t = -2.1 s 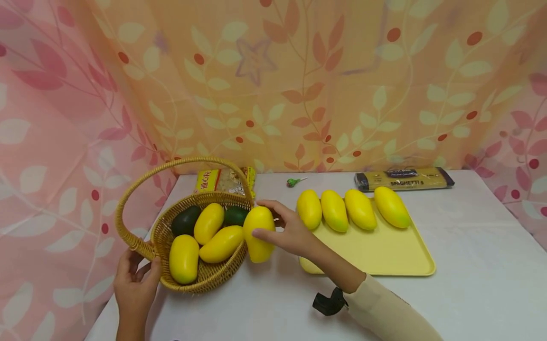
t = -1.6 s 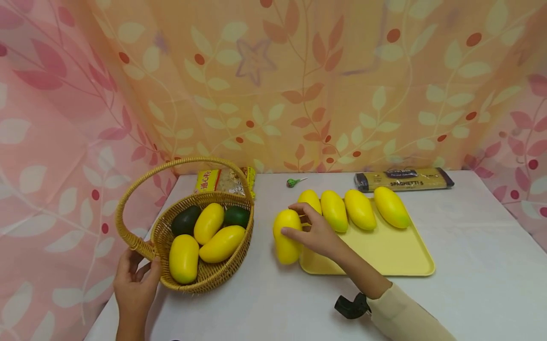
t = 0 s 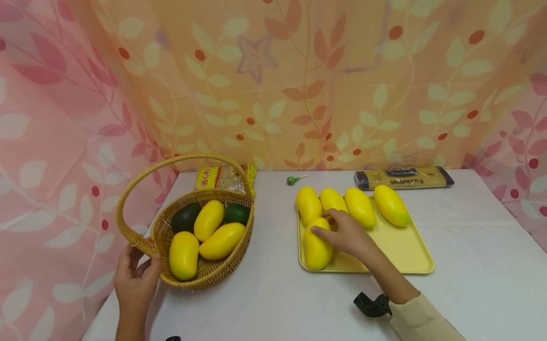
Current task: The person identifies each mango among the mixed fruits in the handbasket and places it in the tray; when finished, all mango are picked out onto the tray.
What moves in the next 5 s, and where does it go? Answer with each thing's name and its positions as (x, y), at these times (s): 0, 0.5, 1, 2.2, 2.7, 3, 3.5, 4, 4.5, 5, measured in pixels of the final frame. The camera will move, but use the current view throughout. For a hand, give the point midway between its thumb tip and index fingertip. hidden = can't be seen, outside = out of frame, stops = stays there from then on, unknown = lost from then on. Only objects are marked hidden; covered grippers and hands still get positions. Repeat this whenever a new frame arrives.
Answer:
yellow mango: (222, 242) (222, 242) (222, 242) (214, 244) (213, 244) (213, 244) (202, 237) (218, 232) (252, 228) (296, 233)
right hand: (316, 223) (320, 224) (295, 220) (214, 251) (209, 250) (208, 250) (194, 242) (211, 242) (246, 241) (291, 245)

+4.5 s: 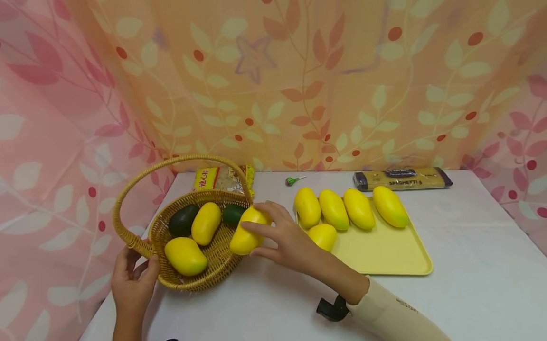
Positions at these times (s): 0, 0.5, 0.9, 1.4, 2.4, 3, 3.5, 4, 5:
yellow mango: (250, 230) (295, 234) (334, 240) (346, 248) stops
right hand: (244, 242) (290, 246) (328, 250) (341, 260) (339, 256) (310, 239) (218, 231) (191, 219) (189, 227)

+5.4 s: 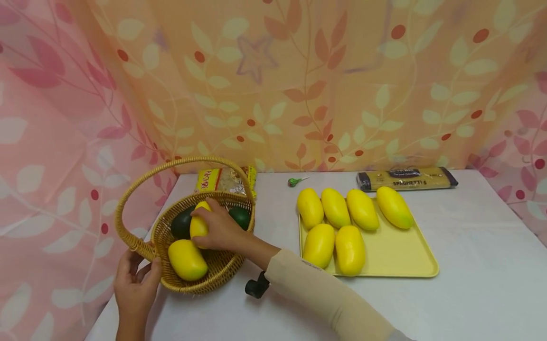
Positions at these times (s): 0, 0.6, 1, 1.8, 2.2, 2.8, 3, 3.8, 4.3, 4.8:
yellow mango: (200, 222) (205, 225) (209, 224) (225, 229) (245, 233) (295, 232) (315, 233) (385, 244) (380, 253) (381, 254)
right hand: (189, 230) (194, 233) (198, 235) (214, 244) (235, 248) (287, 246) (306, 244) (375, 246) (371, 252) (376, 247)

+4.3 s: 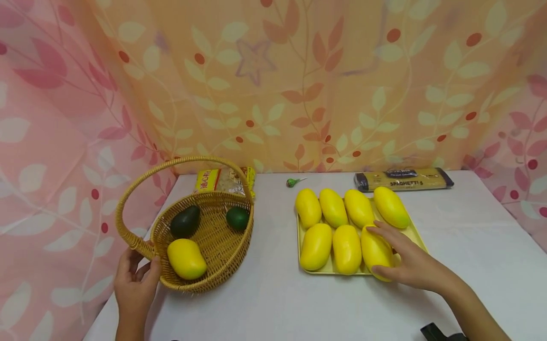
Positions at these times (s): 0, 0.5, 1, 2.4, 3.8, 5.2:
yellow mango with green tip: (186, 259) (186, 259) (186, 259) (183, 259) (193, 246) (281, 225)
right hand: (368, 250) (372, 245) (356, 235) (174, 275) (188, 261) (280, 242)

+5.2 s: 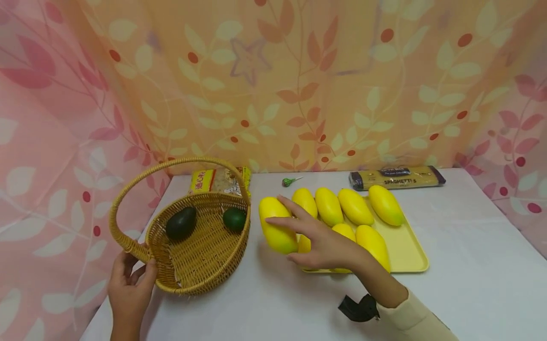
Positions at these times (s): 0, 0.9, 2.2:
yellow mango with green tip: (278, 225) (372, 228) (405, 248)
right hand: (278, 243) (369, 245) (403, 262)

